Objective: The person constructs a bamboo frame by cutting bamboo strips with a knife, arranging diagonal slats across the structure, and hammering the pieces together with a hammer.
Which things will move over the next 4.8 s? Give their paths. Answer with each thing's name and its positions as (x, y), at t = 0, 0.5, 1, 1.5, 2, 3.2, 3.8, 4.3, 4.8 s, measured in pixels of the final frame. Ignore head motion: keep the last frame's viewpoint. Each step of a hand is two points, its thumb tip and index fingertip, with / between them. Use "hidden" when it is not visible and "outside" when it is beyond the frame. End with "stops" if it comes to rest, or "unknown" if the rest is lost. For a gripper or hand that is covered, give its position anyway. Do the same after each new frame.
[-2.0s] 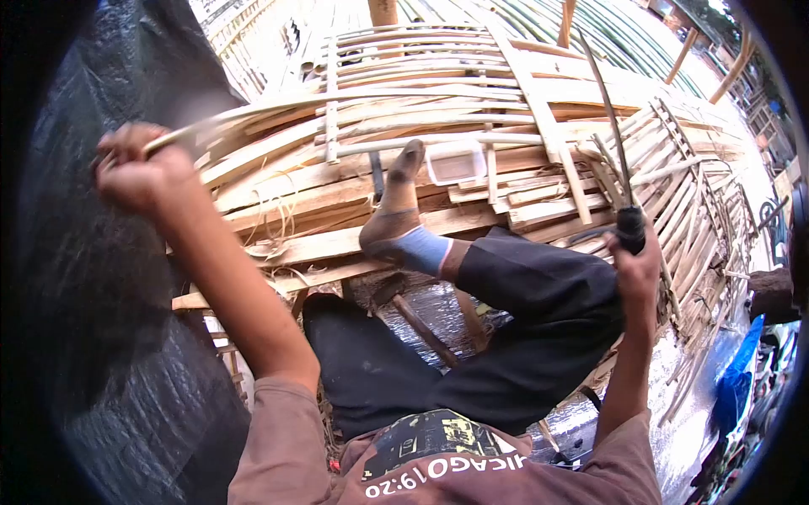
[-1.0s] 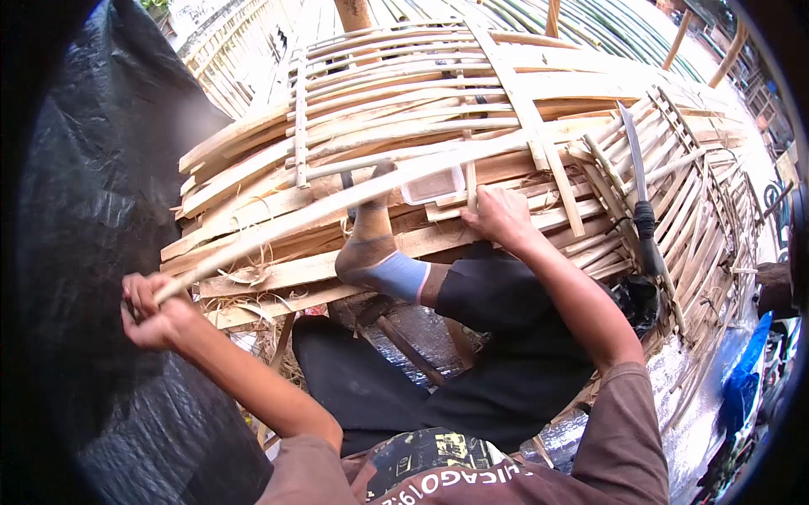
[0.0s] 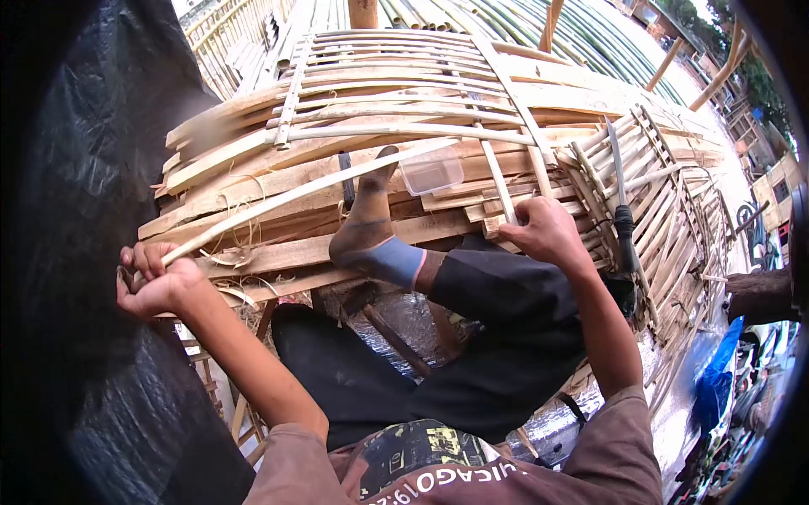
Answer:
wider bamboo strip: (310, 187) (317, 131) (309, 154) (279, 132) (335, 235) (335, 269) (341, 303) (347, 323) (321, 236)
thin bamboo strip: (490, 158) (527, 125) (569, 97) (615, 75) (456, 67) (187, 228) (170, 263) (157, 302) (188, 209)
small clear plastic container: (431, 169) (431, 169) (431, 169) (431, 169) (431, 169) (431, 169) (558, 109) (549, 87) (552, 68)
left hand: (118, 269)/(127, 261) (108, 175)/(134, 178) (67, 210)/(89, 208) (50, 260)/(65, 262) (96, 132)/(138, 104) (99, 138)/(115, 135) (106, 204)/(125, 191) (102, 239)/(122, 226) (97, 189)/(111, 183)
right hand: (503, 227)/(519, 227) (560, 173)/(582, 180) (709, 66)/(708, 71) (708, 165)/(689, 176) (518, 133)/(485, 142) (462, 212)/(471, 182) (570, 110)/(565, 110) (561, 92)/(561, 101) (529, 300)/(540, 277)

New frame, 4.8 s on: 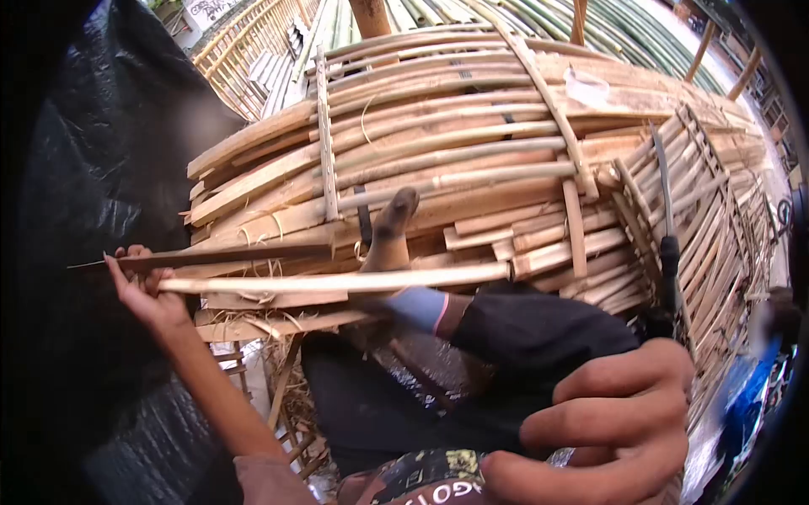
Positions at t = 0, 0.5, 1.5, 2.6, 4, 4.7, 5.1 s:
wider bamboo strip: (335, 283) (324, 301) outside (625, 233) (640, 235) (648, 236) (654, 233)
thin bamboo strip: (202, 258) (201, 274) (120, 284) (542, 102) (569, 98) (593, 116) (594, 102)
slatted bamboo frame: (436, 114) (436, 114) (436, 114) (431, 107) (428, 118) (348, 151) (326, 189)
left hand: (108, 257)/(120, 250) (122, 302)/(139, 288) (99, 299)/(106, 279) (343, 173)/(302, 172) (332, 199)/(345, 193) (328, 272)/(329, 259) (404, 280)/(403, 269)
right hand: (475, 481)/outside (379, 360)/(379, 280) (524, 461)/(508, 498) (586, 236)/(598, 256) (606, 250)/(607, 260) (610, 243)/(613, 257) (615, 249)/(615, 259)

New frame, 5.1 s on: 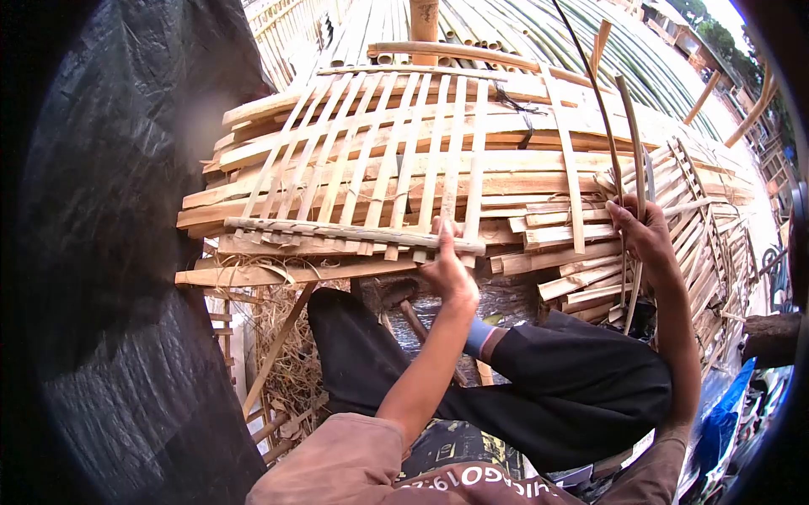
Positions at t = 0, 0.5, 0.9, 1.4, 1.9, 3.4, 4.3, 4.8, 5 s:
wider bamboo strip: (640, 196) (644, 200) (647, 199) (521, 129) (389, 139) (643, 265) (627, 252) (619, 247) (615, 246)
thin bamboo strip: (603, 107) (597, 109) (594, 101) (502, 137) (383, 143) (411, 140) (421, 145) stops
slatted bamboo frame: (377, 149) (391, 152) (399, 150) (396, 159) stops
left hand: (445, 224)/(440, 220) (475, 228)/(477, 225) (494, 226)/(496, 230) (495, 247)/(493, 240) (448, 199)/(450, 206) (477, 183)/(451, 148) (480, 202)/(455, 159) (482, 202)/(454, 165) (480, 202)/(454, 167)
right hand: (613, 205)/(612, 216) (616, 207)/(616, 215) (616, 207)/(614, 212) (489, 135)/(506, 152) (390, 155)/(408, 158) (658, 240)/(655, 229) (624, 234)/(617, 229) (612, 232)/(604, 227) (606, 230)/(599, 227)

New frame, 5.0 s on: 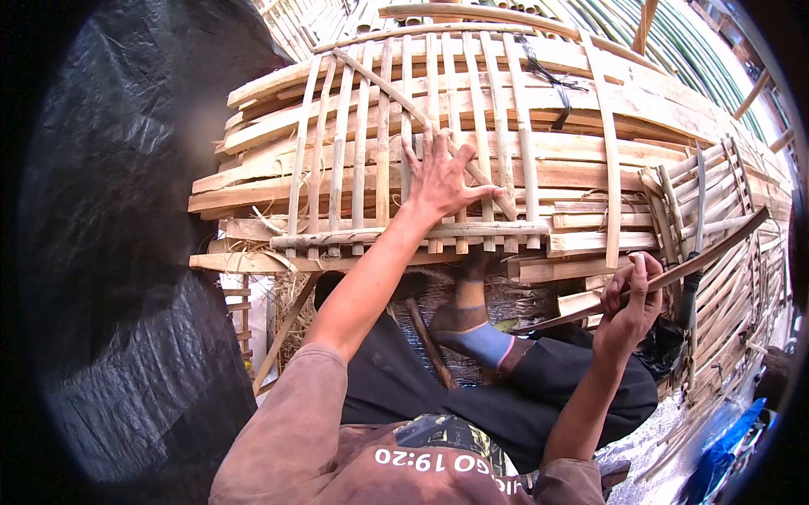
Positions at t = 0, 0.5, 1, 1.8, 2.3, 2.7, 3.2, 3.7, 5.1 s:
wider bamboo strip: (651, 285) (644, 285) (651, 270) (395, 127) (390, 133) (390, 128) (385, 137) (380, 142) (391, 131)
thin bamboo strip: (429, 126) (431, 129) (427, 125) (404, 110) stops
left hand: (499, 196)/(470, 152) (500, 201)/(470, 149) (497, 195)/(461, 141) (333, 201)/(333, 202) (347, 205)/(338, 192) (344, 201)/(335, 190) (346, 206)/(336, 193) (385, 229)/(343, 202) (369, 233)/(342, 211)
right hand: (644, 263)/(636, 255) (637, 263)/(629, 258) (674, 242)/(663, 224) (447, 70)/(439, 75) (434, 67)/(443, 80) (438, 70)/(460, 59) (438, 70)/(460, 61) (434, 71)/(459, 61) (427, 78)/(457, 64)

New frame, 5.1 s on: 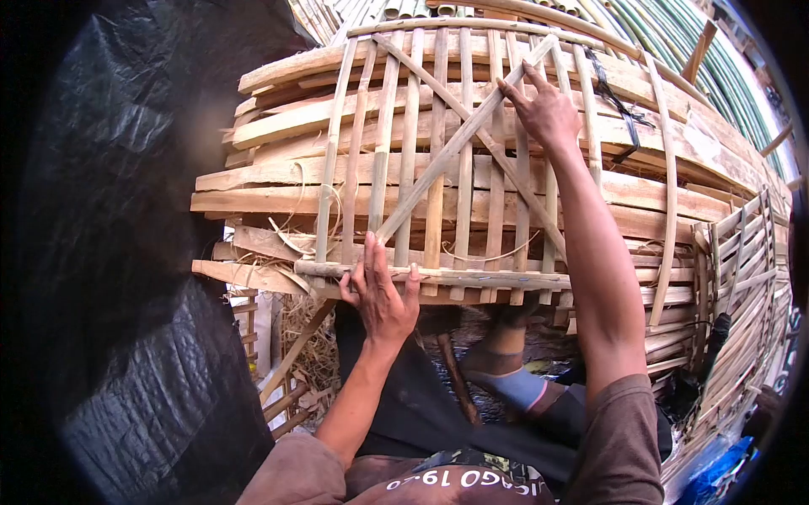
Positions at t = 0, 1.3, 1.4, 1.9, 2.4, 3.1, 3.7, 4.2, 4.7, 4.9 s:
wider bamboo strip: (450, 149) (444, 151) (445, 150) (453, 139) (443, 131) (451, 134) (452, 149) stops
thin bamboo strip: (478, 133) (478, 133) (478, 133) (480, 132) (593, 137) (511, 127) (498, 140) (493, 136) (474, 135) (478, 140)
left hand: (414, 272)/(383, 243) (400, 263)/(371, 238) (389, 255)/(376, 238) (383, 251)/(378, 238) (375, 248)/(373, 236) (380, 252)/(381, 240) stops
right hand: (496, 87)/(527, 74) (504, 83)/(528, 68) (501, 86)/(527, 66) (522, 197)/(521, 174) (632, 210)/(626, 184) (565, 221)/(554, 190) (552, 224)/(541, 193) (552, 222)/(540, 192) (526, 203)/(504, 172) (525, 201)/(506, 173)

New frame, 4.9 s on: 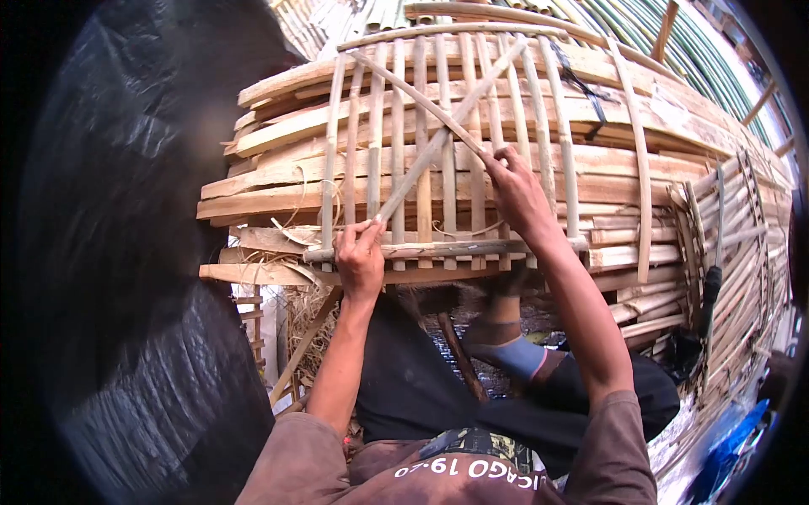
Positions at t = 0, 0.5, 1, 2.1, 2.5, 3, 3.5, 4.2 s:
left hand: (379, 230)/(378, 220) (382, 229)/(379, 219) (382, 229)/(379, 220) (398, 215)/(394, 197) (437, 101)/(409, 74) (415, 83)/(389, 64) (415, 83)/(389, 63) (423, 93)/(392, 67)

